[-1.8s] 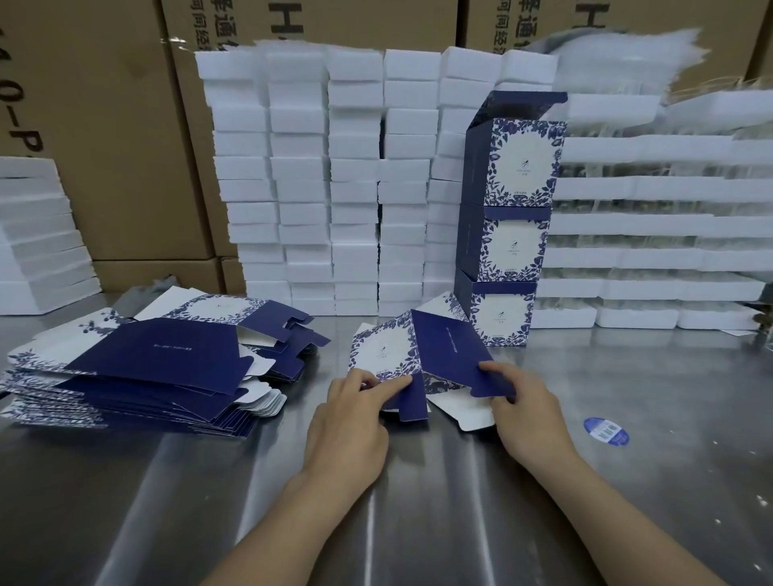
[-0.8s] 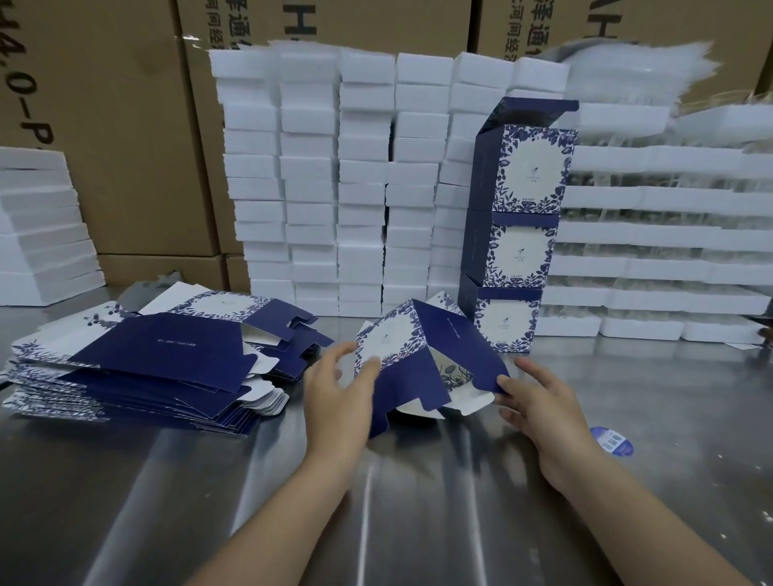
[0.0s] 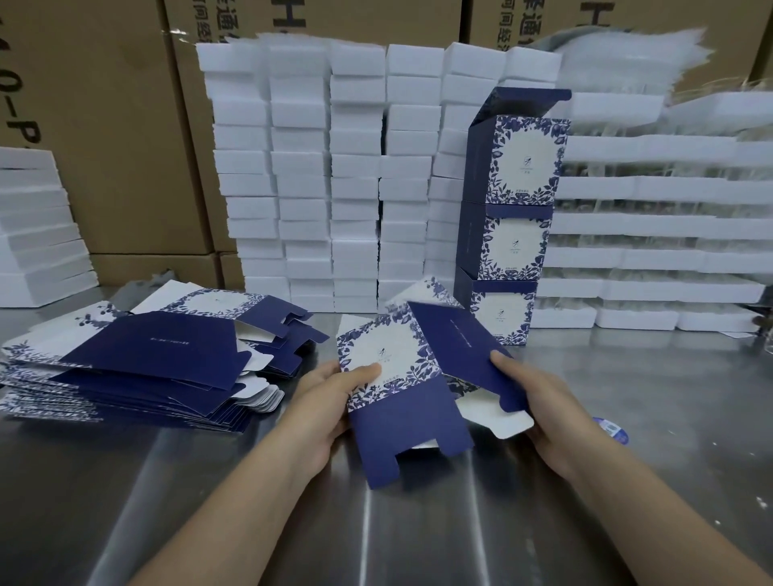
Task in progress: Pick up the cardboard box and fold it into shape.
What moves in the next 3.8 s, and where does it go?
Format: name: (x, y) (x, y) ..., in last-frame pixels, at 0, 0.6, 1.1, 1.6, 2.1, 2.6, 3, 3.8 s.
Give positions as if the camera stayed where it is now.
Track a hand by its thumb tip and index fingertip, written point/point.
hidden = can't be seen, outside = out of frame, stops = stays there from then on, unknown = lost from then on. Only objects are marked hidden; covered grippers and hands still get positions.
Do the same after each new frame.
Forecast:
navy and white floral cardboard box: (429, 375) (411, 368) (412, 371) (399, 342) (409, 351) (421, 351) (421, 350) (439, 350)
left hand: (380, 374)/(377, 361) (368, 374)/(373, 360) (347, 358)/(362, 361) (344, 314)/(371, 318) (388, 368)/(376, 324) (361, 376)/(389, 326) (355, 385)/(388, 341) (400, 374)/(440, 340)
right hand: (486, 357)/(475, 366) (468, 365)/(457, 375) (472, 370)/(464, 374) (466, 370)/(448, 369) (444, 374)/(443, 365) (482, 385)/(463, 326) (495, 394)/(460, 345) (477, 364)/(498, 339)

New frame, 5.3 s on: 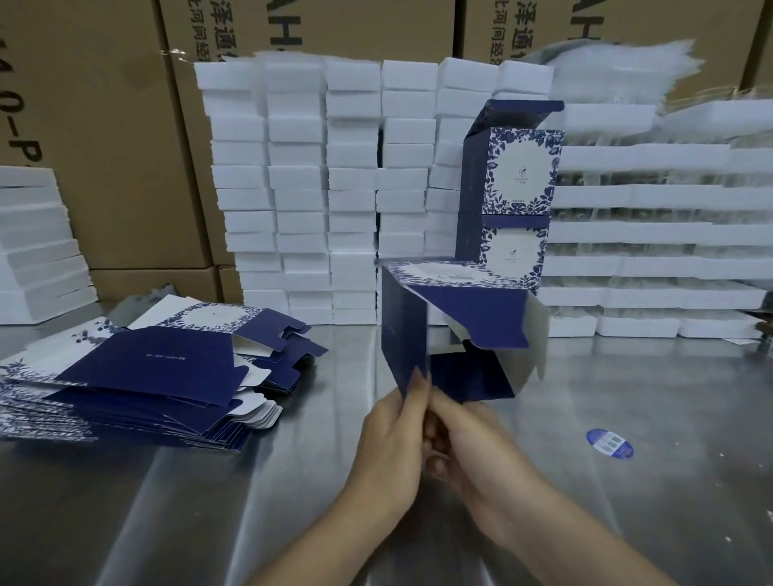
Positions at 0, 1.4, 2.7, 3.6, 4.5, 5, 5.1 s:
navy and white floral cardboard box: (457, 329) (423, 322) (451, 316) (414, 330) (428, 334) (474, 314) (484, 301)
left hand: (424, 366)/(447, 415) (362, 394)/(397, 386) (430, 380)/(448, 422) (399, 381)/(386, 406) (404, 378)/(403, 411) (391, 348)/(394, 382) (378, 354)/(393, 373)
right hand: (409, 384)/(401, 413) (471, 367)/(471, 362) (445, 365)/(430, 403) (451, 370)/(447, 399) (493, 381)/(461, 354) (500, 350)/(493, 377) (498, 349)/(481, 368)

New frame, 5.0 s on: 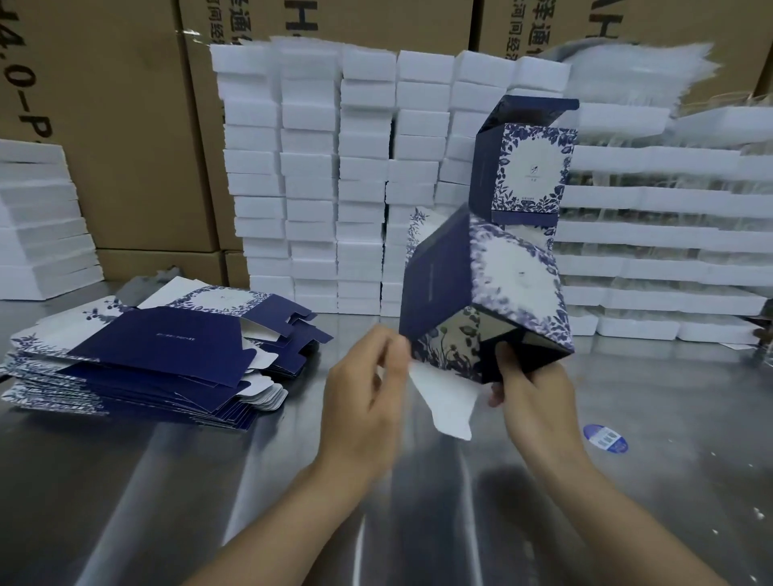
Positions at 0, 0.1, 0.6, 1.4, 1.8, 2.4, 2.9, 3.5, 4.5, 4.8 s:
navy and white floral cardboard box: (481, 308) (491, 295) (418, 326) (407, 331) (407, 329) (410, 330) (400, 325) (428, 330) (439, 335) (437, 336)
left hand: (401, 336)/(403, 369) (386, 343)/(401, 361) (385, 362)/(425, 389) (363, 383)/(391, 372) (364, 384)/(392, 374) (359, 378)/(387, 370) (360, 375)/(374, 376) (390, 371)/(415, 386) (395, 382)/(422, 395) (396, 379)/(416, 390)
right hand: (505, 343)/(496, 370) (503, 343)/(485, 361) (422, 368)/(402, 407) (438, 390)/(438, 407) (437, 391)/(434, 410) (435, 391)/(432, 414) (437, 394)/(433, 416) (434, 383)/(430, 412) stops

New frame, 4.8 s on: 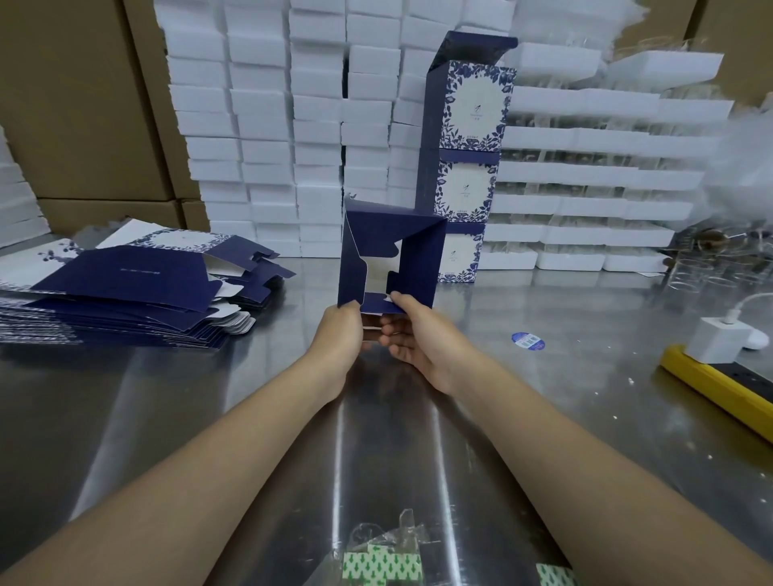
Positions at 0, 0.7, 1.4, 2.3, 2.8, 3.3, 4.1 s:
navy and white floral cardboard box: (388, 260) (394, 269) (410, 250) (380, 285) (379, 283) (380, 289) (391, 297)
left hand: (353, 299)/(372, 310) (362, 296)/(331, 264) (380, 304)/(350, 238) (389, 306)/(336, 240) (389, 304)/(336, 240) (376, 295)/(328, 250) (371, 313)/(348, 270)
right hand: (388, 295)/(380, 322) (417, 291)/(401, 301) (427, 274)/(465, 229) (411, 317)/(400, 264) (410, 317)/(398, 265) (403, 302)/(420, 244) (402, 313)/(428, 266)

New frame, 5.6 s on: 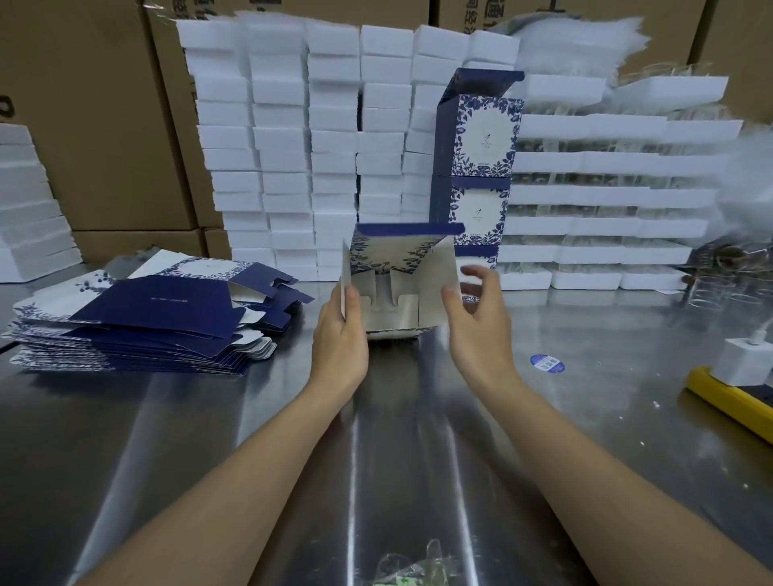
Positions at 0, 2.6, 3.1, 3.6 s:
navy and white floral cardboard box: (401, 280) hidden hidden (380, 256)

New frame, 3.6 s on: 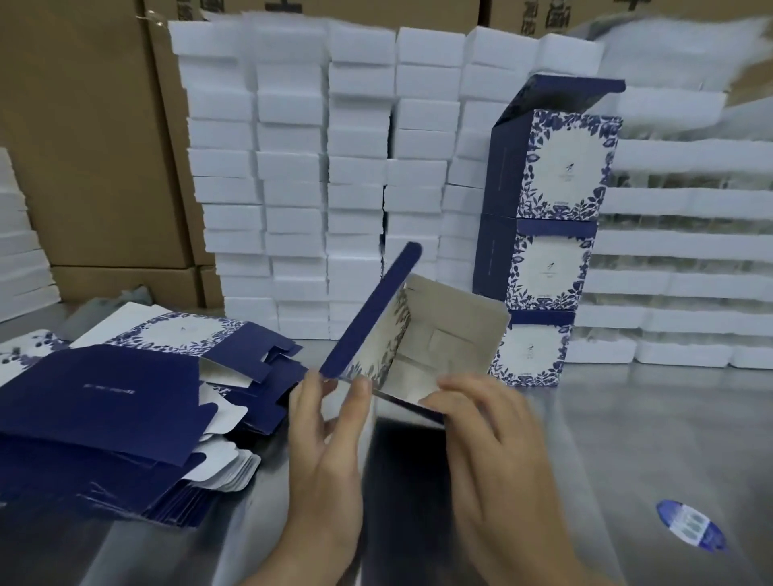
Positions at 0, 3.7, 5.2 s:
navy and white floral cardboard box: (423, 344) (465, 377) (422, 364)
left hand: (364, 386)/(354, 366) (425, 410)/(437, 464) (374, 402)/(408, 370)
right hand: (458, 424)/(427, 401) (441, 405)/(417, 438) (440, 403)/(454, 357)

